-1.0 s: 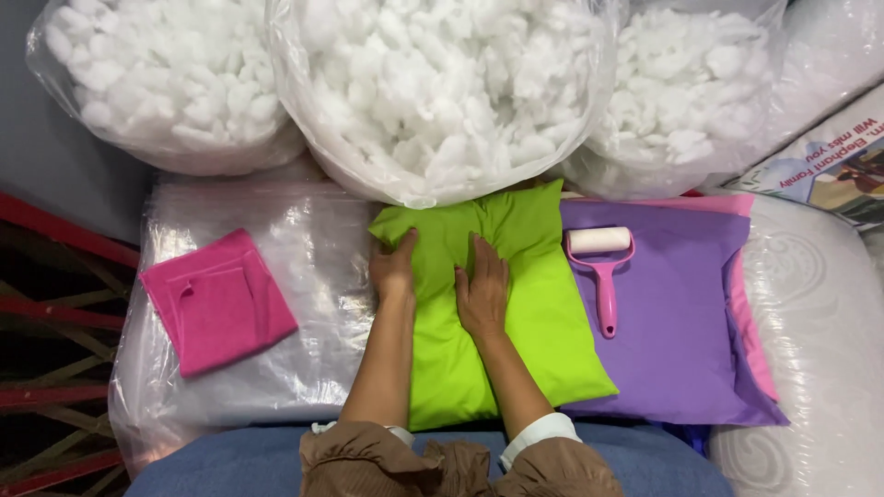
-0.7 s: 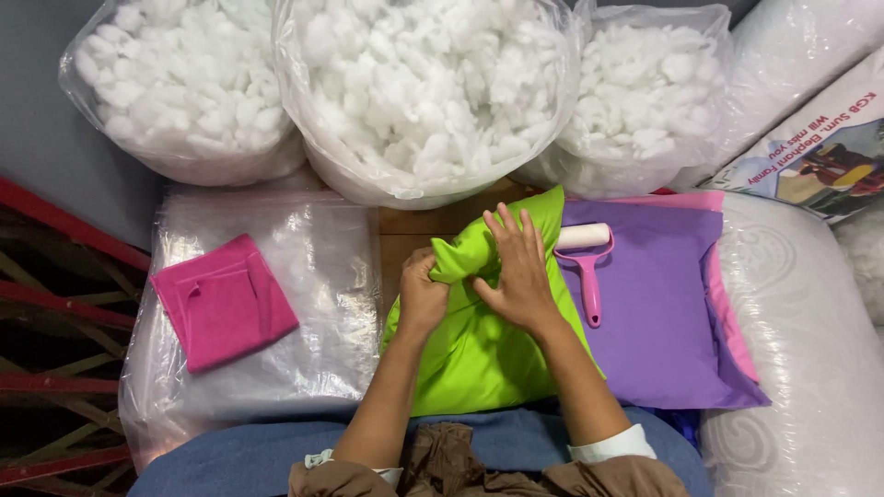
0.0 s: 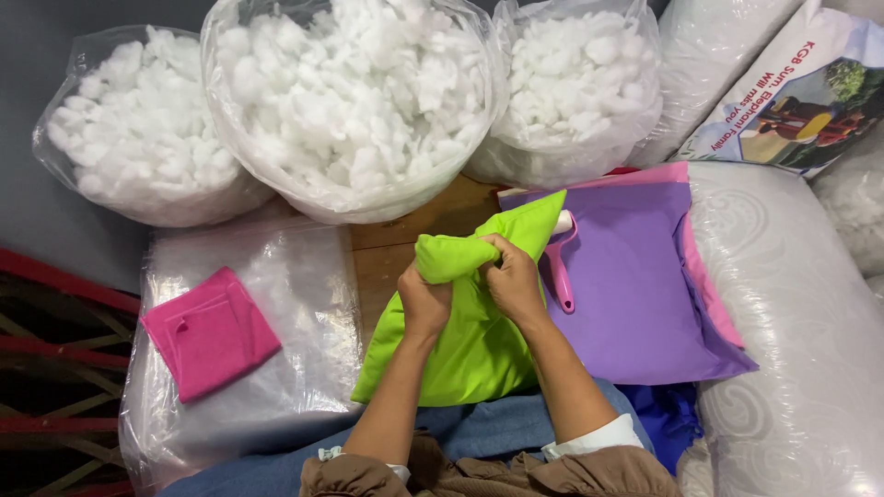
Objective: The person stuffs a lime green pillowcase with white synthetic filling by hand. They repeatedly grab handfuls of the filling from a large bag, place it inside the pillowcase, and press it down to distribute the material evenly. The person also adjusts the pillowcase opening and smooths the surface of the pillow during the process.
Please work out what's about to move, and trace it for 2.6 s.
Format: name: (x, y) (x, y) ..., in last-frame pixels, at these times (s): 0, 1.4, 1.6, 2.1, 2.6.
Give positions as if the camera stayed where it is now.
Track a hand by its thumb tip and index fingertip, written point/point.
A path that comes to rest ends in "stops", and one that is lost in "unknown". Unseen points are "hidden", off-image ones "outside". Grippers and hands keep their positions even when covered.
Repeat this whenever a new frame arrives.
lime green pillow: (466, 315) (470, 313) (470, 309) (467, 311) (428, 300)
left hand: (446, 268)/(446, 258) (452, 272)/(456, 268) (463, 270)/(455, 250) (466, 265)/(457, 263) (425, 297)/(405, 268)
right hand: (477, 259)/(471, 248) (475, 254)/(485, 263) (486, 243)/(495, 263) (472, 258)/(471, 252) (438, 310)/(440, 284)

